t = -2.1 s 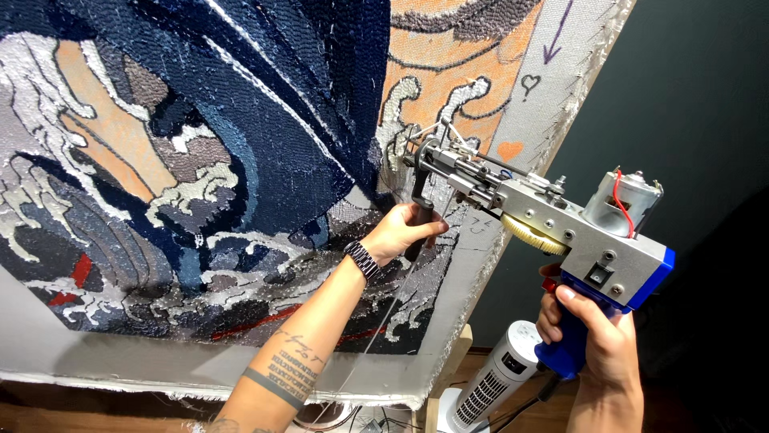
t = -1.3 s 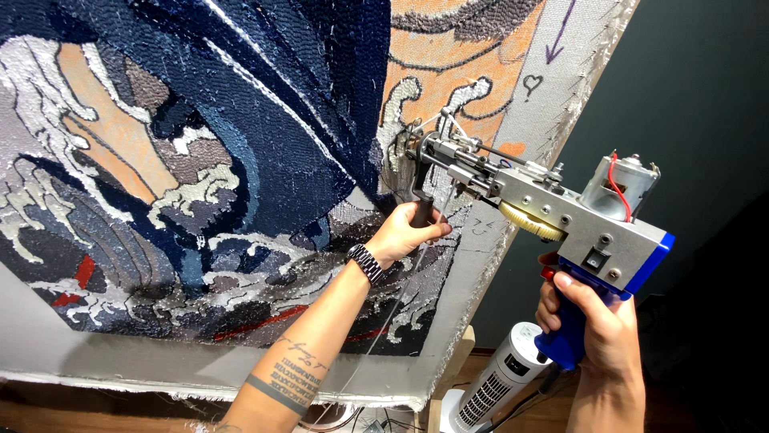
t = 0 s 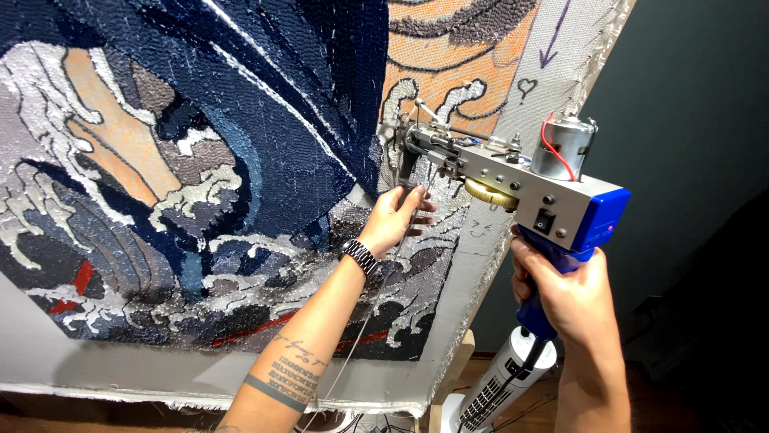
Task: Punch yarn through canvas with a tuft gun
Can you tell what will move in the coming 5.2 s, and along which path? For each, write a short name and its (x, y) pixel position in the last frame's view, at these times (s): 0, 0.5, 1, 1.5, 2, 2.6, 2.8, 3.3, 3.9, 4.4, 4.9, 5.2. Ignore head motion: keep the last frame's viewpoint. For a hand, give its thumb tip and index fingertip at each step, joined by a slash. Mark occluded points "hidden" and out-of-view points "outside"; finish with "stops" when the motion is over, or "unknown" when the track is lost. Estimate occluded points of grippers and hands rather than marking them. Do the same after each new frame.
blue and silver tufting gun: (529, 192) (534, 207) (536, 205) (576, 240) (572, 237) (543, 228) (541, 224) (517, 209) (519, 215) (524, 214) (531, 216) (534, 214)
left hand: (423, 188)/(430, 195) (418, 189)/(422, 198) (422, 186)/(427, 194) (451, 226)/(446, 227) (443, 232)/(438, 238) (426, 237)/(426, 241) (424, 224)/(424, 235) (418, 209)/(421, 210) (413, 207)/(413, 204) (414, 209)/(416, 207) stops
right hand: (512, 242)/(513, 254) (508, 252)/(507, 253) (515, 252)/(515, 256) (566, 294)/(555, 281) (565, 297)/(562, 280) (538, 286)/(534, 269) (535, 281)/(529, 269) (505, 262)/(510, 249) (506, 268)/(503, 256) (521, 269)/(525, 260) (528, 273)/(528, 255) (531, 272)/(519, 259)

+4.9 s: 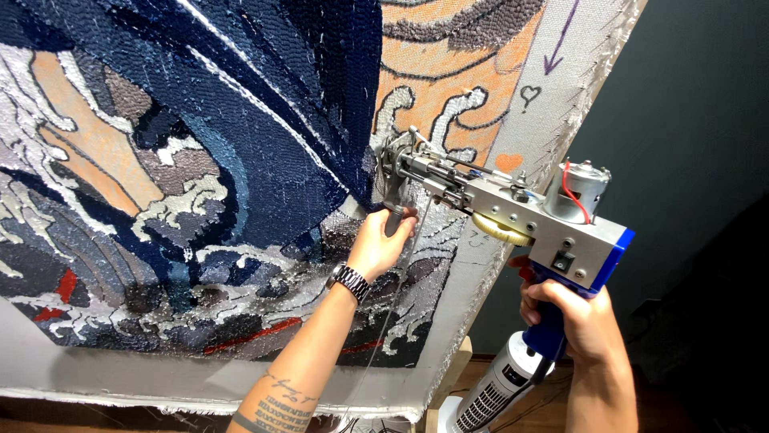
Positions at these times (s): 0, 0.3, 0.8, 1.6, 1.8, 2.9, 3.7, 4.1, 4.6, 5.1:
blue and silver tufting gun: (535, 229) (538, 226) (541, 222) (576, 253) (565, 244) (510, 226) (527, 226) (534, 225) stops
left hand: (413, 220)/(417, 216) (414, 219)/(420, 216) (417, 210)/(420, 206) (441, 237)/(438, 248) (434, 238)/(432, 250) (414, 214)/(417, 210) (414, 216)/(414, 227) (415, 216)/(417, 219) (417, 218)/(420, 217) (417, 217)/(420, 212)
right hand: (531, 290)/(532, 271) (534, 290)/(521, 274) (534, 286)/(530, 274) (575, 322)/(553, 288) (566, 320)/(549, 291) (499, 293)/(504, 308) (524, 293)/(524, 276) (528, 293)/(517, 274) (539, 291)/(519, 270) (534, 292)/(524, 275)

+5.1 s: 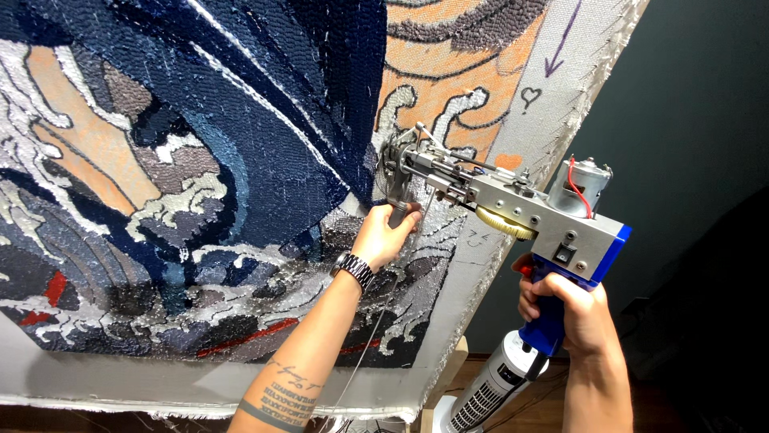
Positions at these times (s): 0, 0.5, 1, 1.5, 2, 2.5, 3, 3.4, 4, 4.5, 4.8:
blue and silver tufting gun: (536, 221) (540, 224) (537, 221) (542, 222) (574, 246) (598, 259) (603, 287) (603, 319) (589, 318) (596, 328) (596, 331)
left hand: (418, 215)/(421, 210) (420, 216)/(415, 229) (417, 213)/(411, 222) (418, 216)/(422, 213) (446, 229)/(443, 236) (448, 236)/(429, 248) (434, 215)/(424, 217) (391, 145)/(389, 145) (396, 156)/(388, 151) (395, 170)/(398, 175) (394, 156)/(387, 146)
right hand: (535, 288)/(525, 271) (540, 288)/(520, 269) (536, 288)/(520, 270) (543, 287)/(523, 261) (580, 317)/(550, 281) (600, 333)/(566, 292) (610, 362)/(590, 320) (610, 387)/(587, 354) (597, 387)/(576, 347) (607, 396)/(588, 361) (606, 398)/(585, 358)

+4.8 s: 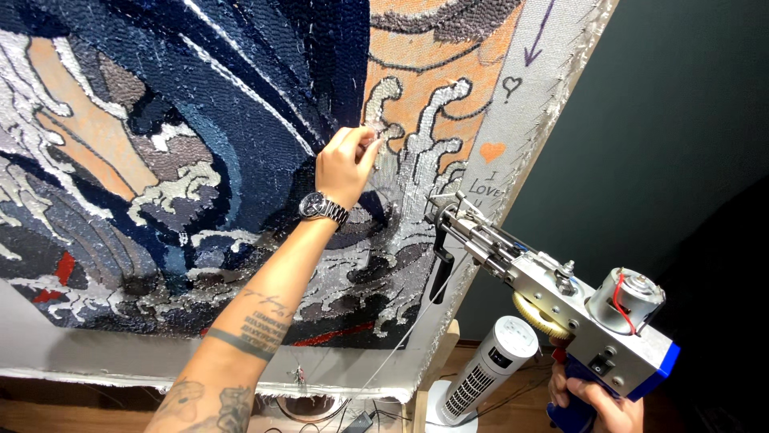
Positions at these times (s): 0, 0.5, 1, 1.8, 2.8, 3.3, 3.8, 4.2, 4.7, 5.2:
blue and silver tufting gun: (570, 316) (571, 320) (560, 318) (544, 295) (417, 265) (424, 308) (431, 329) (442, 337) (446, 336) (450, 334)
left hand: (380, 144)/(373, 135) (399, 196)/(386, 198) (377, 135)/(373, 133) (416, 277)/(420, 261) (326, 271)/(335, 275) (326, 305)/(337, 307) (338, 324)/(349, 330) (350, 327)/(365, 331) (358, 326)/(371, 333) (363, 321)/(376, 328)
right hand: (574, 380)/(558, 342) (575, 382)/(556, 346) (568, 383)/(558, 349) (554, 354)/(530, 321) (441, 306)/(438, 293) (430, 344)/(435, 330) (444, 366)/(445, 370) (451, 377)/(457, 374) (454, 370)/(460, 375) (459, 370)/(461, 370)

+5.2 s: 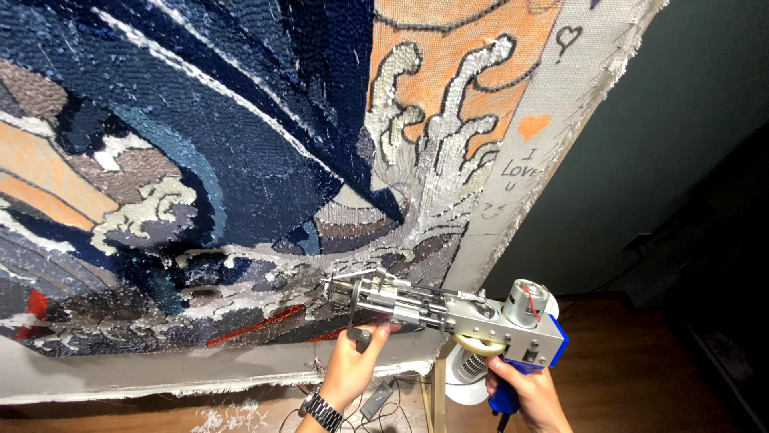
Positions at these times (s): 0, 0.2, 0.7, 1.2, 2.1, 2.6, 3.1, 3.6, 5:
blue and silver tufting gun: (481, 326) (491, 324) (586, 276) (599, 255) (538, 228) (545, 232) (566, 230) (624, 268) (584, 244)
left hand: (386, 326)/(400, 328) (392, 311)/(406, 311) (451, 244)/(453, 243) (448, 215)/(464, 227) (436, 192)/(425, 204) (434, 194)/(433, 201) (437, 191)/(418, 206) (463, 227)/(457, 239) (424, 226)/(415, 237)
right hand: (492, 361)/(494, 359) (503, 363)/(492, 364) (564, 334)/(548, 324) (579, 310)/(559, 295) (529, 293)/(537, 277) (530, 289)/(522, 287) (547, 288)/(533, 269) (604, 327)/(582, 294) (571, 314)/(553, 291)

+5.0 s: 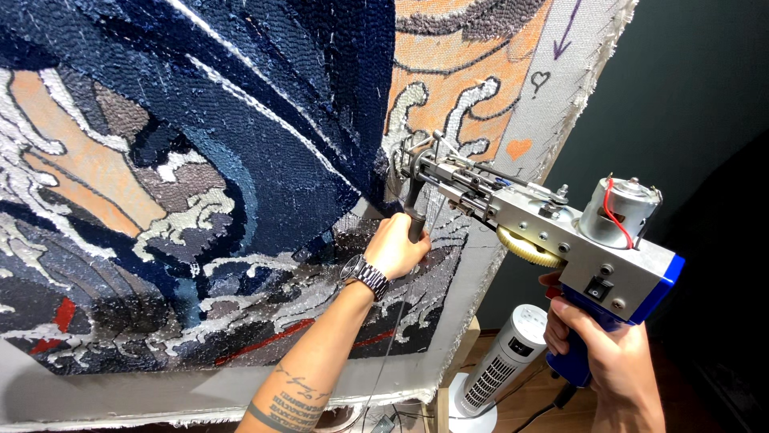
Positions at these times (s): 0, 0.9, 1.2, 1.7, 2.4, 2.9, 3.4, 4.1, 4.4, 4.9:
blue and silver tufting gun: (565, 245) (525, 229) (524, 230) (530, 224) (581, 241) (601, 243) (600, 250) (600, 257) (598, 262) (601, 266)
left hand: (427, 237)/(419, 247) (417, 212)/(426, 208) (421, 206)/(421, 204) (435, 208)/(416, 212) (450, 221)/(449, 225) (462, 216)/(452, 228) (404, 133)/(399, 123) (392, 134)/(391, 138) (397, 127)/(396, 123) (411, 136)/(407, 127)
right hand: (556, 300)/(540, 284) (517, 286)/(523, 280) (511, 283)/(507, 280) (514, 276)/(508, 277) (564, 295)/(550, 282) (587, 296)/(567, 276) (589, 302)/(571, 285) (589, 310)/(570, 287) (589, 314)/(571, 293) (592, 317)/(574, 292)

